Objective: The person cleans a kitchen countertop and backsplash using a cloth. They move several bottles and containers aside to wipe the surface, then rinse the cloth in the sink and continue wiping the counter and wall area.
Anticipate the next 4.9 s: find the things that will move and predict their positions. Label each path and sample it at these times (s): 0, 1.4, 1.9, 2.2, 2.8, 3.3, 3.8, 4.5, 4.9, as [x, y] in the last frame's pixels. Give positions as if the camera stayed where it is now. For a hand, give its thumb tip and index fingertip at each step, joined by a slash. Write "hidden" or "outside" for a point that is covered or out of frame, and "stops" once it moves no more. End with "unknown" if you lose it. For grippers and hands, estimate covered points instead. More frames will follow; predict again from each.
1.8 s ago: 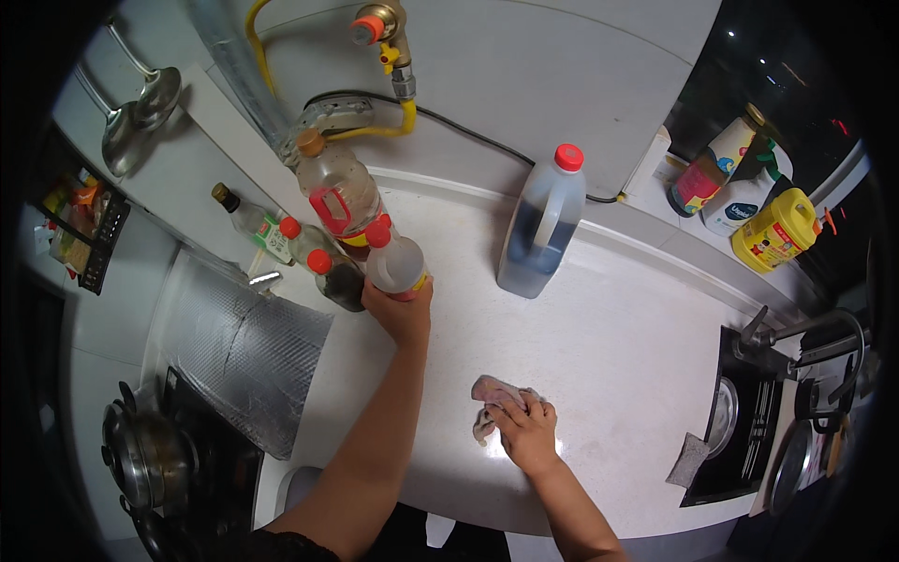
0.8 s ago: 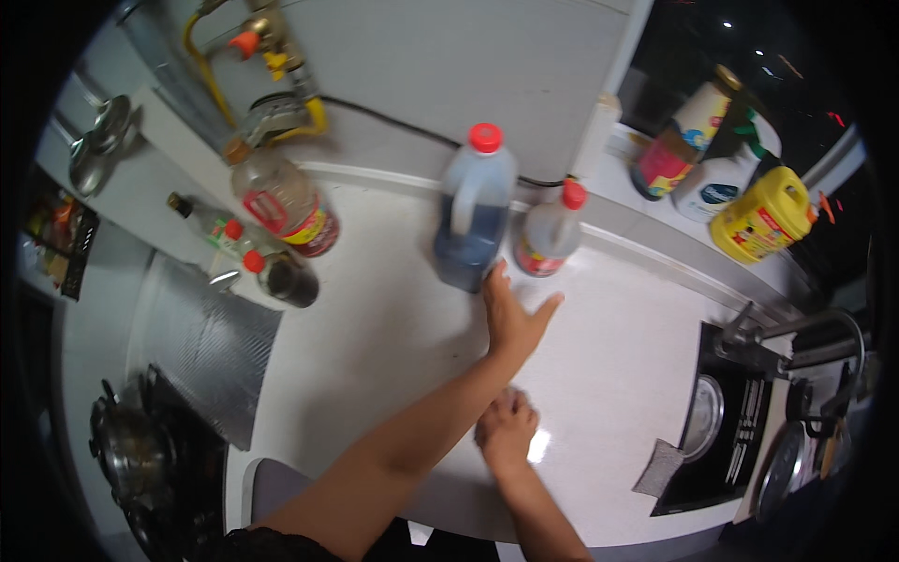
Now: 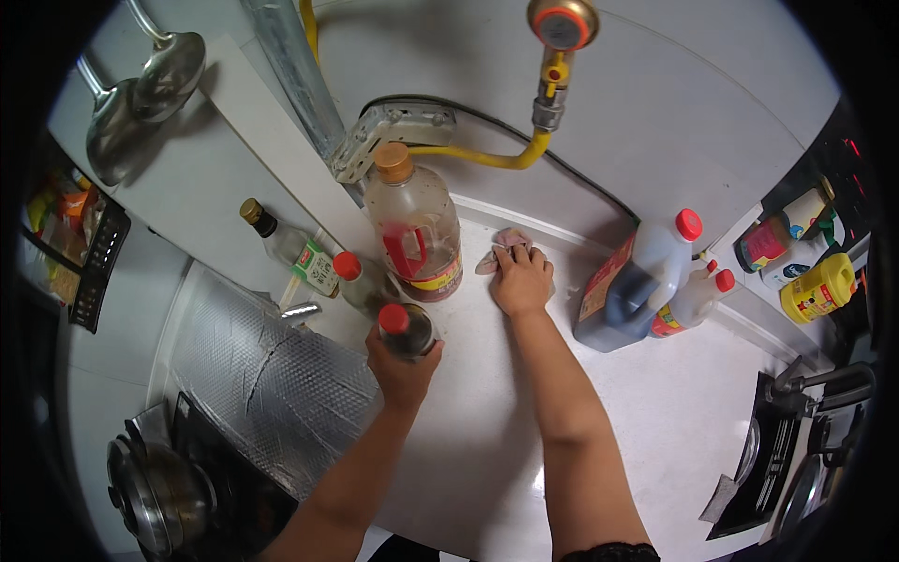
small dark sauce bottle with red cap: [406, 330] [483, 292] [556, 256] [523, 248] [454, 350] [407, 377] [488, 313] [553, 265] [560, 271]
pinkish-grey cleaning cloth: [506, 249] [511, 353] [509, 414] [522, 321] [484, 415] [453, 360] [525, 373] [595, 421] [592, 418]
left hand: [439, 345]/[382, 320] [511, 319]/[467, 270] [568, 281]/[531, 238] [543, 278]/[500, 230] [478, 380]/[444, 321] [437, 407]/[398, 357] [509, 344]/[472, 289] [569, 295]/[525, 244] [431, 276]/[367, 256]
right hand: [506, 274]/[501, 253] [518, 379]/[506, 359] [509, 443]/[501, 422] [515, 343]/[532, 315] [491, 424]/[491, 394] [471, 379]/[456, 373] [513, 388]/[501, 378] [583, 435]/[577, 425] [587, 435]/[581, 425]

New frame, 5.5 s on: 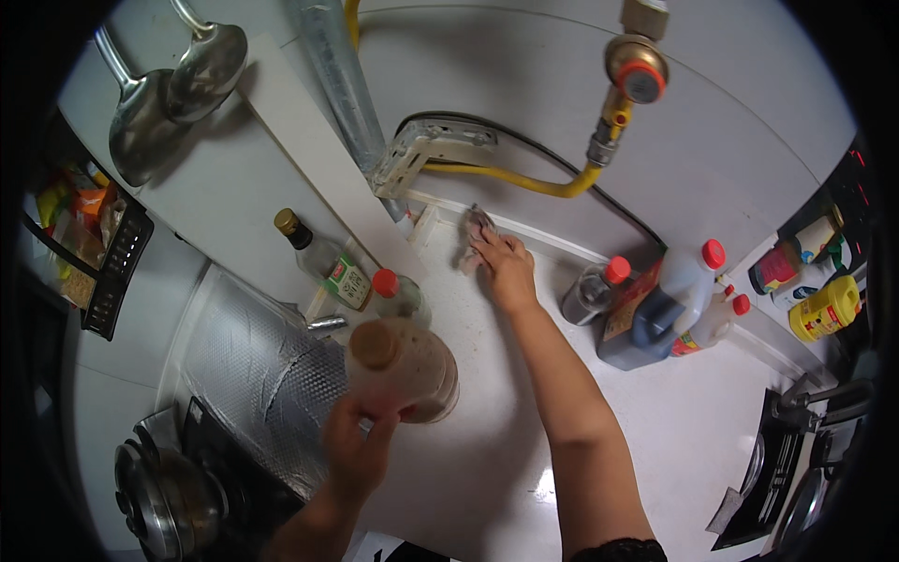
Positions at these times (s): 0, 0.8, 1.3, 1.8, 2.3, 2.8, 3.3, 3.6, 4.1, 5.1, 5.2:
large oil bottle with gold cap and red handle: [402, 370] [378, 359] [377, 359] [385, 369] [342, 396] [313, 408] [325, 398] [497, 305] [542, 256] [536, 272] [536, 272]
small clear bottle with red cap: [400, 298] [400, 298] [400, 298] [400, 298] [400, 298] [400, 298] [400, 298] [400, 298] [400, 298] [355, 349] [346, 354]
pinkish-grey cleaning cloth: [479, 239] [452, 256] [476, 276] [476, 423] [443, 450] [423, 400] [428, 394] [478, 459] [483, 452] [455, 316] [453, 355]
left hand: [391, 412]/[379, 404] [355, 402]/[342, 385] [349, 392]/[341, 379] [363, 397]/[356, 385] [327, 424]/[319, 411] [297, 437]/[288, 426] [314, 441]/[303, 424] [493, 334]/[478, 321] [541, 299]/[518, 271] [390, 360]/[338, 331] [379, 367]/[330, 337]
right hand: [485, 266]/[480, 248] [464, 287]/[447, 269] [482, 306]/[467, 286] [493, 436]/[472, 427] [456, 466]/[444, 465] [441, 413]/[432, 400] [433, 416]/[418, 398] [494, 476]/[477, 462] [493, 461]/[474, 443] [456, 347]/[449, 328] [447, 388]/[439, 367]

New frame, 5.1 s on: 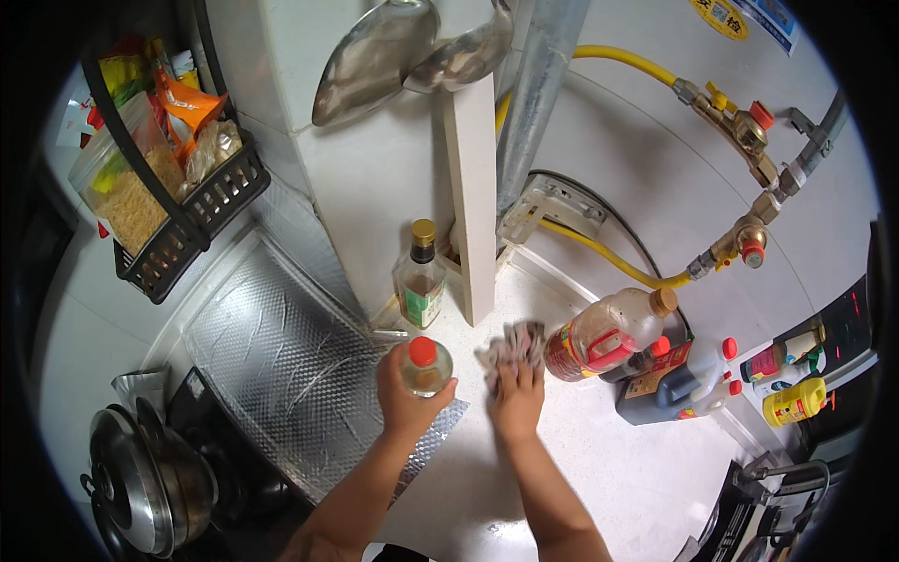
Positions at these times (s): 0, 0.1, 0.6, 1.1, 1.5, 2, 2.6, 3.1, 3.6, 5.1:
small clear bottle with red cap: [426, 367] [415, 370] [410, 377] [536, 308] [541, 302] [544, 315] stops
long white strip of board: [472, 185] [472, 185] [472, 185] [472, 185] [472, 185] [471, 185] [480, 201] [512, 244] [589, 366] [409, 423]
pinkish-grey cleaning cloth: [511, 353] [504, 388] [484, 395] [496, 471] [496, 469] [498, 468] [499, 469] [497, 467] [725, 364] [493, 433]
left hand: [455, 384]/[411, 345] [442, 388]/[401, 349] [441, 397]/[403, 355] [547, 334]/[518, 288] [552, 324]/[524, 280] [476, 212]/[433, 187] [481, 203]/[461, 190] [497, 271]/[484, 248] [545, 438]/[533, 417] [202, 299]/[289, 210]
right hand: [505, 381]/[503, 363] [490, 417]/[490, 397] [463, 425]/[465, 405] [487, 495]/[483, 481] [487, 497]/[482, 480] [483, 493]/[484, 477] [487, 489]/[487, 474] [483, 491]/[482, 476] [683, 412]/[745, 312] [483, 455]/[496, 427]

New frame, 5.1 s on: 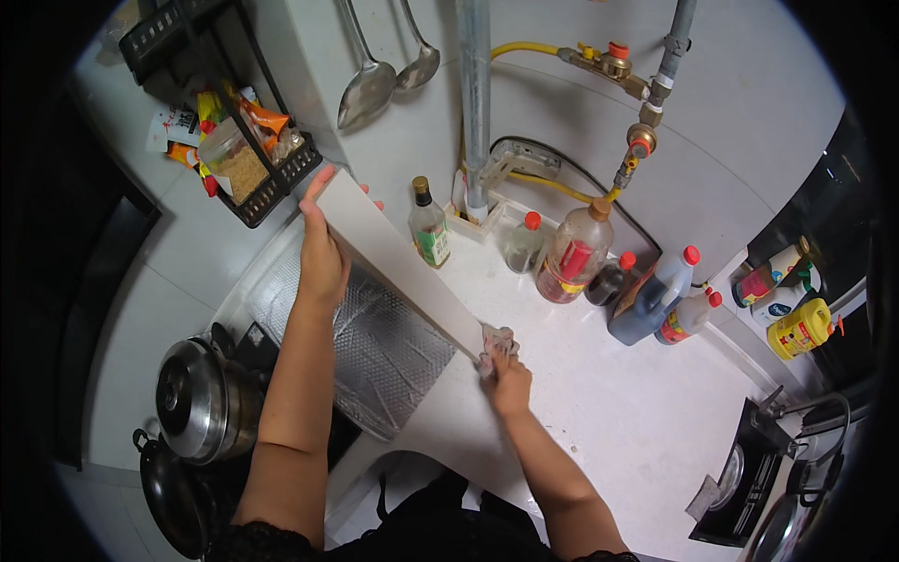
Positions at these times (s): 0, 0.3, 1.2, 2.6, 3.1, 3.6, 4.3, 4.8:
glass bottle with green label and gold cap: [428, 228] [428, 228] [428, 228] [428, 228] [428, 228] [428, 228] [436, 221] [393, 277]
long white strip of board: [399, 264] [396, 263] [469, 198] [446, 116] [450, 110] [456, 107] [451, 117] [451, 117]
pinkish-grey cleaning cloth: [496, 348] [476, 309] [489, 376] [481, 377] [483, 381] [483, 379] [476, 260] [452, 236]
left hand: [299, 197]/[336, 167] [310, 193]/[338, 173] [470, 153]/[454, 125] [454, 145]/[438, 138] [457, 131]/[439, 120] [459, 135]/[442, 124] [451, 239]/[416, 215] [409, 293]/[375, 266]
right hand: [490, 370]/[497, 342] [471, 360]/[475, 328] [491, 406]/[487, 384] [486, 406]/[480, 387] [489, 411]/[483, 391] [487, 410]/[481, 389] [469, 286]/[468, 267] [450, 260]/[449, 243]

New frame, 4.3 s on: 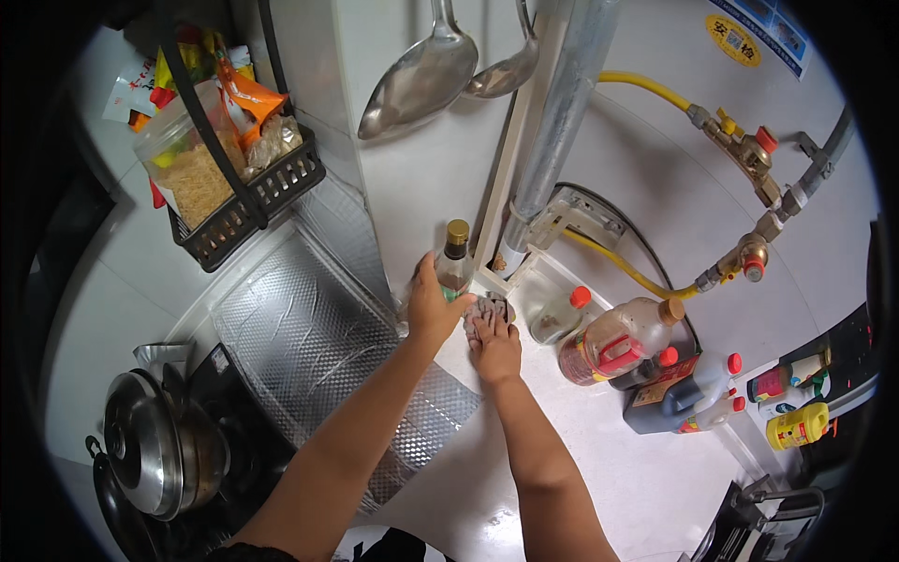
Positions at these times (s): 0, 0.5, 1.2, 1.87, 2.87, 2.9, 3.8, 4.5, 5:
glass bottle with green label and gold cap: [452, 267] [395, 346] [335, 378] [319, 395] [311, 334] [314, 331] [370, 348] [625, 396] [629, 400]
pinkish-grey cleaning cloth: [487, 315] [465, 282] [440, 286] [429, 296] [433, 209] [436, 202] [481, 359] [545, 502] [572, 493]
left hand: [468, 293]/[429, 255] [414, 371]/[375, 331] [366, 400]/[323, 364] [354, 417]/[311, 384] [330, 349]/[290, 321] [331, 347]/[291, 318] [383, 369]/[349, 331] [618, 414]/[612, 373] [587, 435]/[580, 382]
right hand: [475, 344]/[478, 322] [458, 311]/[460, 291] [424, 303]/[436, 289] [419, 303]/[430, 292] [428, 218]/[434, 207] [427, 220]/[433, 210] [479, 364]/[485, 347] [536, 516]/[546, 502] [565, 511]/[581, 495]

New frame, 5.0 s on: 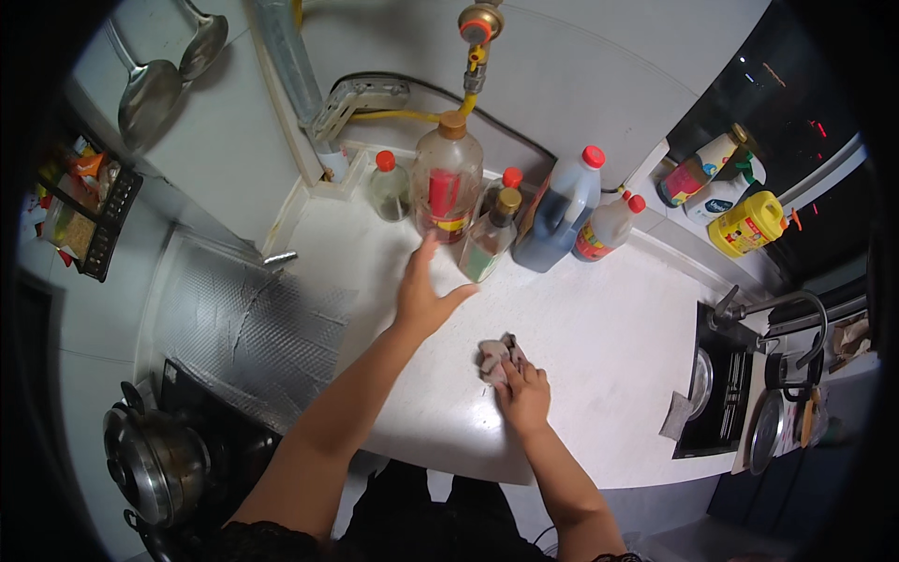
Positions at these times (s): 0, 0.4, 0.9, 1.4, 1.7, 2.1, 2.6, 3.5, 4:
pinkish-grey cleaning cloth: [499, 358] [371, 318] [492, 301] [393, 267] [366, 335] [270, 281] [367, 376] [460, 407] [393, 447]
left hand: [466, 289]/[428, 237] [309, 353]/[288, 335] [366, 421]/[382, 423] [389, 461]/[409, 461] [387, 444]/[412, 440] [392, 439]/[426, 442] [397, 439]/[434, 451] [393, 432]/[427, 444] [389, 433]/[408, 437]
right hand: [501, 380]/[508, 357] [375, 340]/[379, 327] [490, 323]/[492, 303] [398, 283]/[390, 265] [387, 353]/[370, 348] [286, 289]/[273, 280] [402, 390]/[378, 393] [442, 428]/[454, 412] [403, 472]/[400, 453]

